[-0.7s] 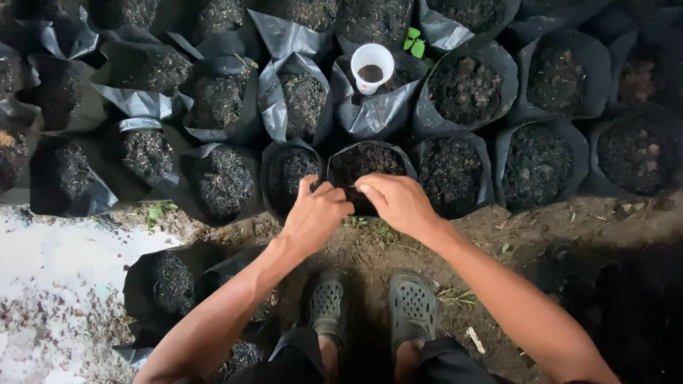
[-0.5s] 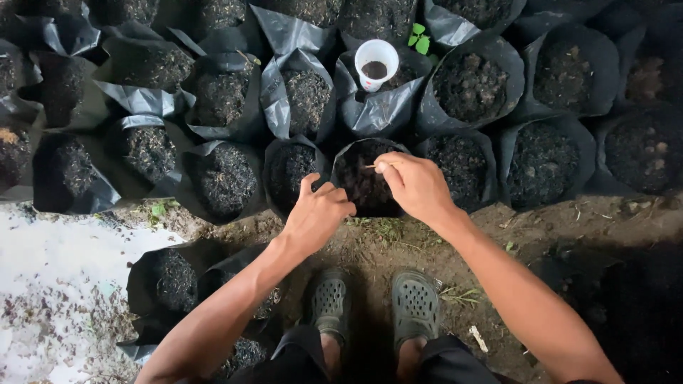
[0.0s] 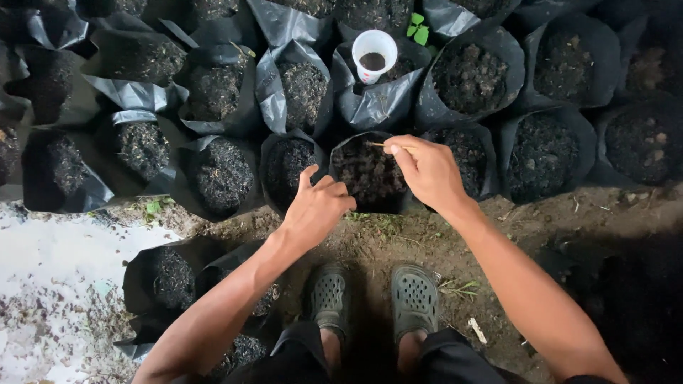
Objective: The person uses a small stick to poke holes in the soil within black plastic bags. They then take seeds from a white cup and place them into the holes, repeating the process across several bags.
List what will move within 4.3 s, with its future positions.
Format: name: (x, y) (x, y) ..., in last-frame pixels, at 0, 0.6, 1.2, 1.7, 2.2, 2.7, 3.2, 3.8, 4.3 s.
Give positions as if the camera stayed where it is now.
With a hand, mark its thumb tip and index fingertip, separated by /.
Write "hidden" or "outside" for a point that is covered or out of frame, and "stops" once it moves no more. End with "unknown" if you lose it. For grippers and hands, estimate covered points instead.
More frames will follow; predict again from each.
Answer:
small thin wooden stick: (378, 144) (404, 159) (386, 201) (377, 188) (367, 175) (379, 154) (395, 170) (422, 161) (408, 168)
left hand: (342, 204)/(347, 206) (372, 231)/(382, 224) (375, 227)/(378, 221) (345, 209)/(350, 209) (336, 202)/(346, 204) (331, 197)/(337, 202) (349, 180)/(349, 154) (367, 163)/(364, 157) (367, 170)/(367, 161)
right hand: (397, 146)/(383, 141) (418, 163)/(409, 158) (398, 201)/(389, 198) (379, 204)/(371, 201) (379, 177)/(371, 176) (386, 156)/(380, 152) (403, 177)/(397, 170) (437, 170)/(424, 163) (431, 183)/(416, 175)

